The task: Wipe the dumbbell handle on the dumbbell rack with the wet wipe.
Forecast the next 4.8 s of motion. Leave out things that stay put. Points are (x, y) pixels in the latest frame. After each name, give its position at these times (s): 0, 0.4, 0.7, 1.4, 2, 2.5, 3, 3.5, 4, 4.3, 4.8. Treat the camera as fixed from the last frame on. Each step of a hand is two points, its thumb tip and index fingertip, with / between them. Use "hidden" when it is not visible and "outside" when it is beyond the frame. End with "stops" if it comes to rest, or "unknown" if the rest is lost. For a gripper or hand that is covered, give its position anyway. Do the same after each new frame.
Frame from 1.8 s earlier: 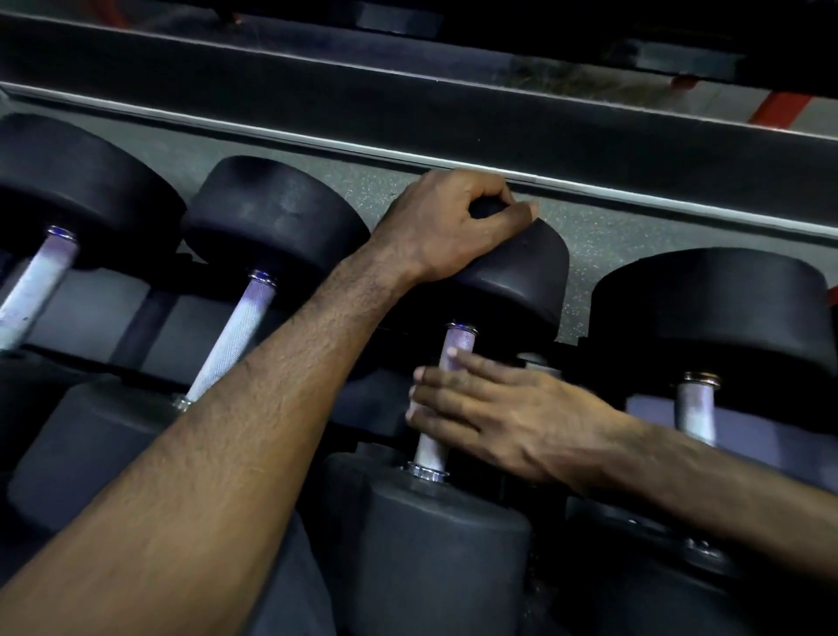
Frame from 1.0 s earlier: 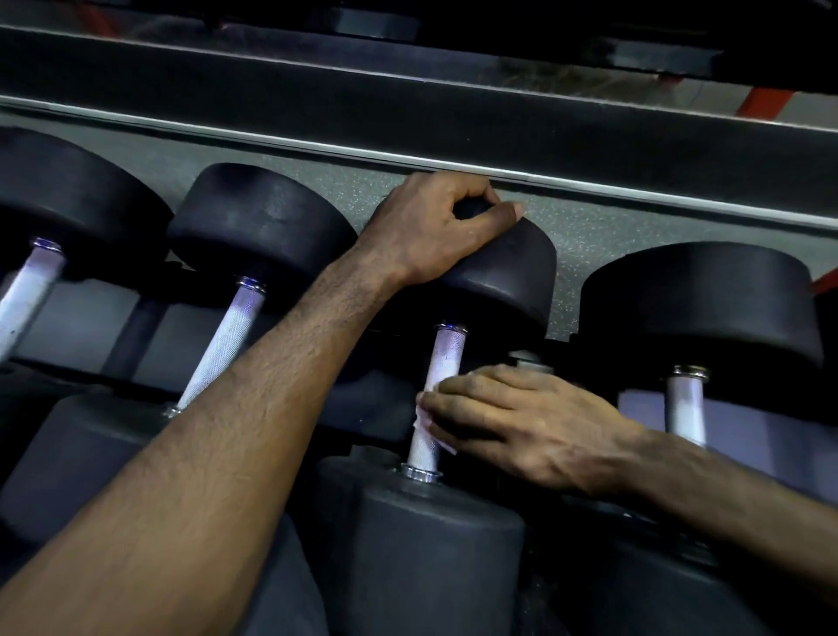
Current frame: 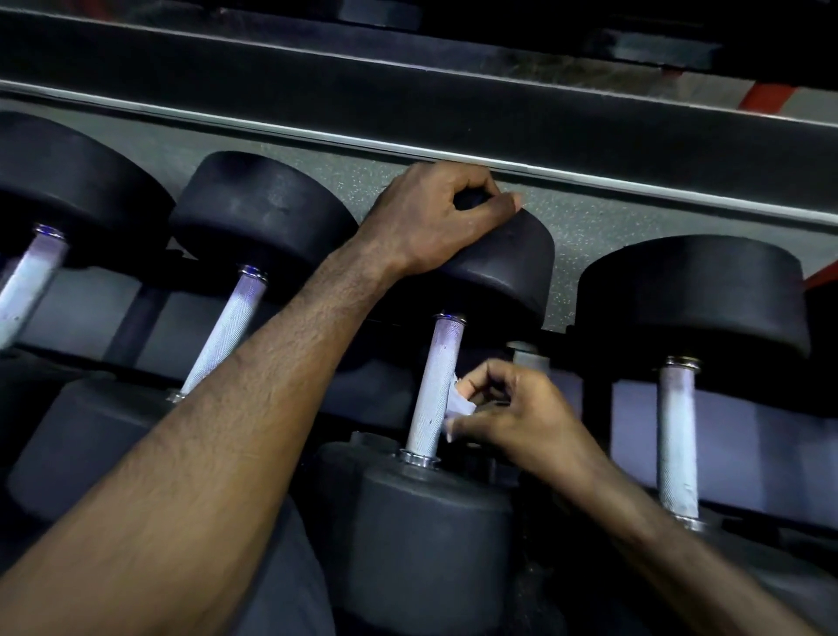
folded white wet wipe: (457, 404) (424, 351) (428, 385) (469, 367) (387, 340) (260, 327) (232, 344) (235, 325) (220, 333) (230, 359) (218, 319)
left hand: (519, 193)/(497, 213) (517, 193)/(499, 212) (517, 192)/(499, 214) (496, 187)/(485, 211) (267, 132)/(279, 154) (269, 152)/(276, 167) (229, 233)/(288, 166) (220, 228)/(277, 152) (275, 139)/(286, 170) (273, 140)/(287, 164) (205, 243)/(276, 158)
right hand: (454, 425)/(461, 404) (444, 394)/(416, 354) (391, 383)/(398, 369) (484, 372)/(477, 353) (401, 356)/(399, 336) (258, 325)/(264, 312) (203, 352)/(228, 345) (199, 332)/(226, 326) (174, 341)/(206, 359) (224, 373)/(203, 360) (182, 336)/(207, 319)

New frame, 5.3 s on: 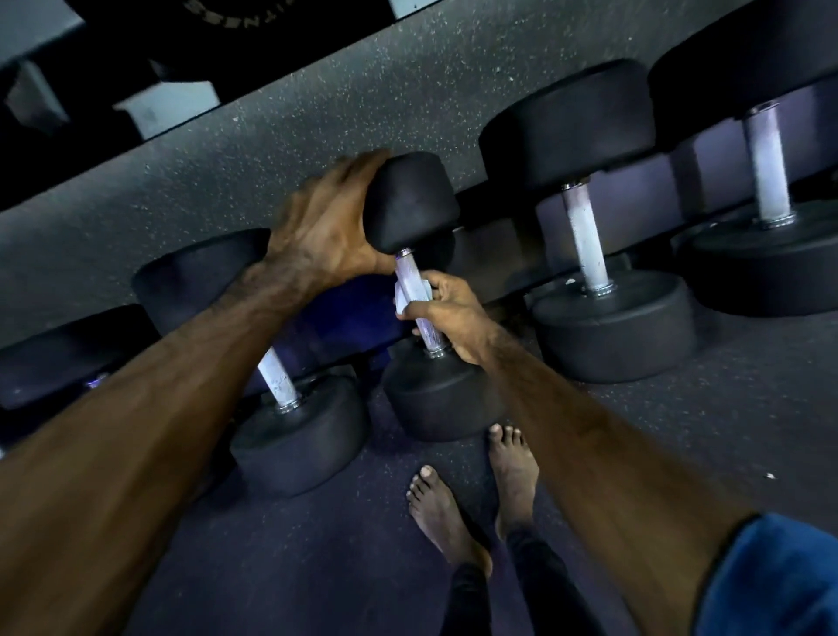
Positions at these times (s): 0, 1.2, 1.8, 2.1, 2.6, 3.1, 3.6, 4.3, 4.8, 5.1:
folded white wet wipe: (410, 295) (432, 285) (408, 296) (404, 284) (414, 313) (421, 273) (425, 304) (410, 277) (412, 312) (413, 306)
left hand: (418, 266)/(387, 152) (407, 135)/(390, 168) (405, 134)/(393, 161) (399, 136)/(391, 174) (400, 139)/(391, 168) (400, 137)/(390, 169) (404, 139)/(396, 163) (403, 138)/(399, 157) stops
right hand: (404, 317)/(403, 289) (436, 296)/(421, 286) (398, 328)/(409, 309) (379, 294)/(401, 292) (410, 331)/(414, 322) (429, 284)/(417, 270) (415, 321)/(429, 306) (401, 303)/(411, 291) (410, 329)/(408, 321) (402, 300)/(400, 286)

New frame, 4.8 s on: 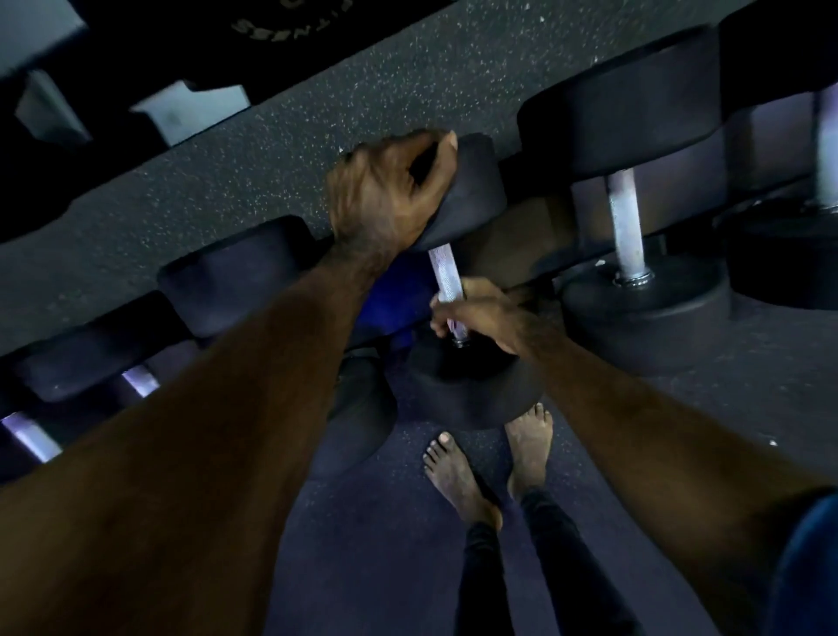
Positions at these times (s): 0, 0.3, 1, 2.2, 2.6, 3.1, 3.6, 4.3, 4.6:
folded white wet wipe: (440, 302) (441, 296) (443, 283) (454, 304) (453, 280) (460, 280) (303, 345) (271, 336) (283, 348)
left hand: (442, 130)/(431, 142) (443, 129)/(436, 140) (441, 131)/(430, 148) (444, 131)/(433, 144) (447, 131)/(438, 134) (430, 137)/(417, 106) (251, 235)/(249, 222) (243, 225)/(242, 244) (243, 221)/(247, 226)
right hand: (438, 318)/(437, 312) (430, 289)/(426, 272) (459, 309)/(448, 275) (455, 317)/(470, 299) (460, 290)/(457, 276) (462, 280)/(462, 277) (306, 344)/(304, 342) (300, 359)/(286, 350) (302, 370)/(286, 361)

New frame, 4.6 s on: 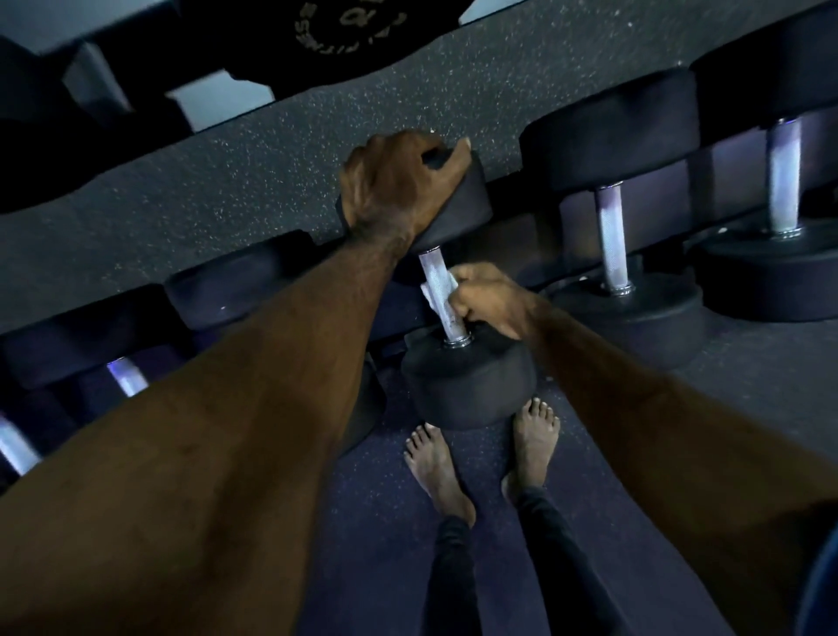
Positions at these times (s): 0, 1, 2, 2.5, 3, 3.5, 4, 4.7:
folded white wet wipe: (437, 290) (435, 306) (443, 263) (447, 287) (454, 298) (419, 266) (434, 296) (441, 311)
right hand: (459, 312)/(437, 304) (449, 309)/(444, 317) (448, 274)/(442, 259) (451, 302)/(447, 278) (468, 316)/(444, 312) (415, 299)/(422, 284) (431, 316)/(432, 310) (438, 333)/(437, 312)

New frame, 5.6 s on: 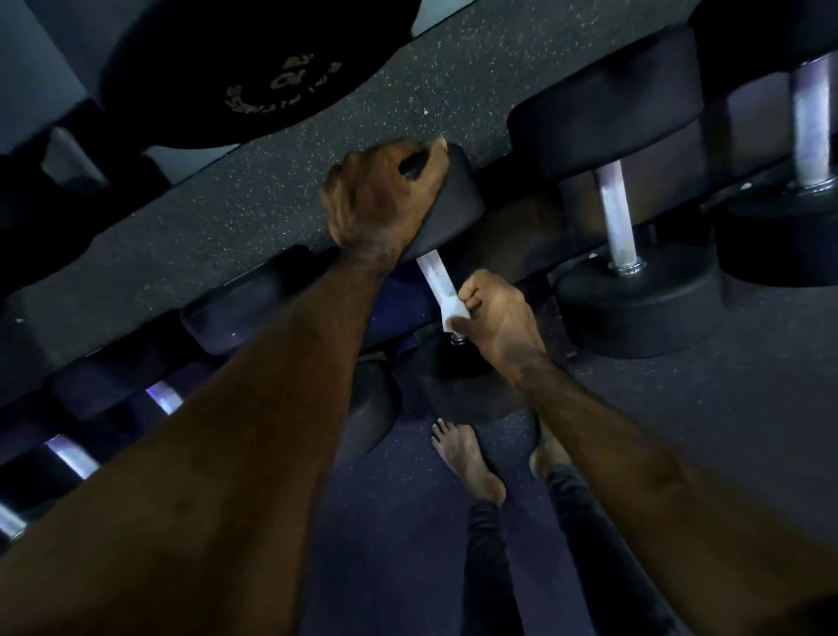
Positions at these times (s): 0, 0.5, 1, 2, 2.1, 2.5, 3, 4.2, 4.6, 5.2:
folded white wet wipe: (453, 312) (454, 303) (433, 275) (446, 312) (439, 297) (446, 304) (471, 315) (305, 367) (311, 362) (312, 358)
left hand: (439, 131)/(419, 145) (439, 131)/(420, 145) (438, 133)/(418, 143) (440, 135)/(422, 148) (438, 133)/(418, 151) (439, 136)/(419, 152) (436, 135)/(421, 152) (248, 314)/(231, 275) (236, 314)/(224, 278) (232, 312)/(224, 281)
right hand: (450, 327)/(466, 304) (456, 321)/(459, 302) (430, 285)/(450, 273) (430, 307)/(466, 293) (427, 304)/(462, 276) (438, 328)/(464, 281) (467, 332)/(483, 314) (315, 367)/(316, 361) (322, 364)/(312, 349) (314, 358)/(306, 370)

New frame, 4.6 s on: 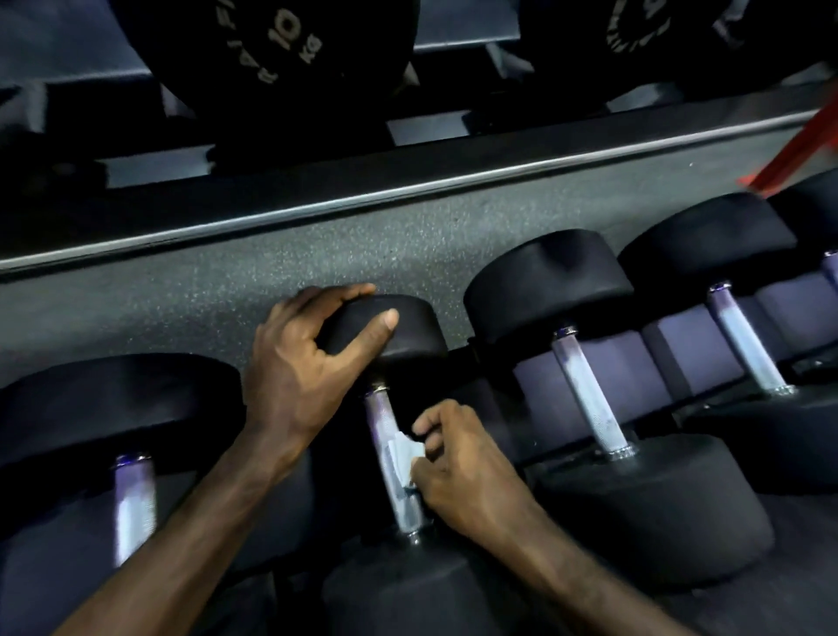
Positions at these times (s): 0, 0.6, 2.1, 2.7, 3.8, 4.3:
folded white wet wipe: (407, 458) (410, 452) (401, 428) (402, 443) (403, 480) (366, 449)
left hand: (385, 315)/(371, 291) (384, 308)/(374, 289) (379, 311)/(373, 286) (379, 310)/(370, 286) (368, 305)/(365, 284) (363, 303)/(365, 283)
right hand: (423, 464)/(416, 435) (408, 457)/(399, 468) (403, 452)/(388, 441) (402, 451)/(404, 450) (419, 494)/(398, 492) (362, 458)/(361, 453)

